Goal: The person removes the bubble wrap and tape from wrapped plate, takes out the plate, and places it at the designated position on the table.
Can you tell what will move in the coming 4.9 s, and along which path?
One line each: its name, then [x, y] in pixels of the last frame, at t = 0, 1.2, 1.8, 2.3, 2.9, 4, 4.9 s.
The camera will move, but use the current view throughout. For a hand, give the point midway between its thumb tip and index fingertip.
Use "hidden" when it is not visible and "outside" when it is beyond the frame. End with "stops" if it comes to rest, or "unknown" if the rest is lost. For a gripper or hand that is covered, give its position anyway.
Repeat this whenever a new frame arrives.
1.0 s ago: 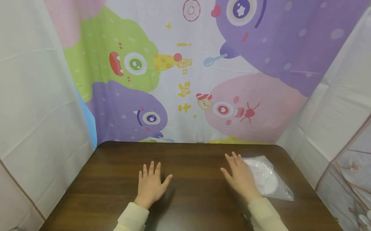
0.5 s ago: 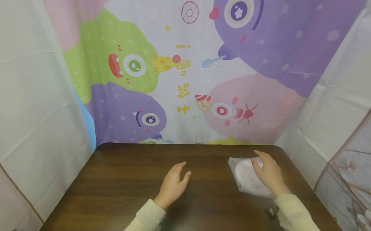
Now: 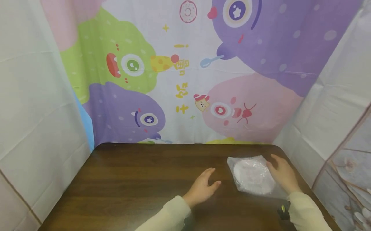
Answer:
white plate with printed characters: [254, 176] [254, 176] [251, 176] [241, 177] [228, 178] [202, 183] [191, 187]
clear bubble wrap sheet: [255, 176] [255, 176] [251, 176] [241, 177] [229, 178] [203, 183] [192, 187]
left hand: [214, 171] [236, 177] [233, 178] [224, 178] [211, 179] [182, 183] [170, 186]
right hand: [263, 156] [264, 166] [261, 167] [251, 168] [240, 168] [215, 172] [206, 177]

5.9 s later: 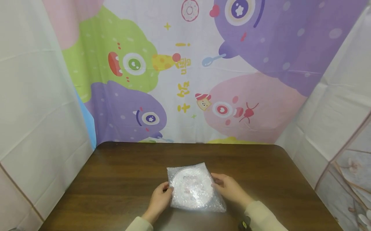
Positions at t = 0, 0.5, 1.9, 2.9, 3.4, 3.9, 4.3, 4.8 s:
right hand: [208, 176] [204, 170] [195, 190] [192, 195] [195, 198] [197, 196] [195, 194] [194, 190]

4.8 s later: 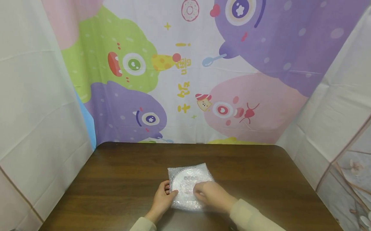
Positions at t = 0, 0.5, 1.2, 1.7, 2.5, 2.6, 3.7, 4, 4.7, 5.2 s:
strip of clear tape: [194, 192] [194, 187] [195, 178] [195, 171] [196, 159] [195, 156] [190, 139] stops
right hand: [194, 191] [194, 186] [193, 177] [193, 169] [200, 158] [201, 156] [192, 158] [191, 160] [191, 164] [194, 165]

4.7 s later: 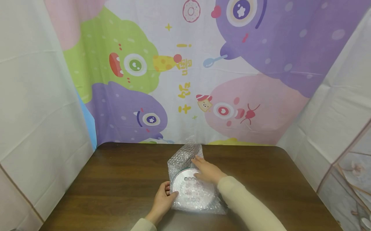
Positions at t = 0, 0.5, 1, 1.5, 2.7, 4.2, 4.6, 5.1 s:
right hand: [192, 165] [194, 166] [197, 179] [201, 181] [205, 182] [227, 172] [231, 173] [233, 175]

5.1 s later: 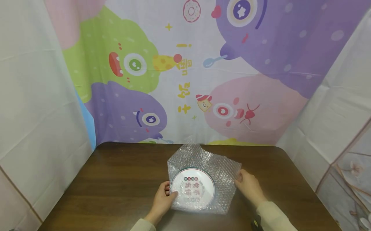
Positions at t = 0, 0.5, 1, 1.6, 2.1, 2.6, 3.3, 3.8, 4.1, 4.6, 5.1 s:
right hand: [232, 176] [233, 177] [235, 171] [230, 160] [219, 168] [218, 174] [217, 178] [217, 177] unknown

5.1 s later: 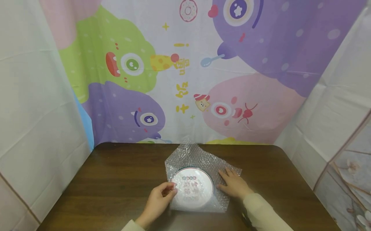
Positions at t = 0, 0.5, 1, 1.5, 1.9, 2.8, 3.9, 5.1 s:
clear bubble wrap sheet: [197, 181] [197, 182] [198, 182] [198, 185] [197, 187] [198, 187] [196, 188] [190, 189]
left hand: [175, 185] [175, 191] [177, 197] [182, 205] [182, 209] [189, 196] [174, 184] [142, 186]

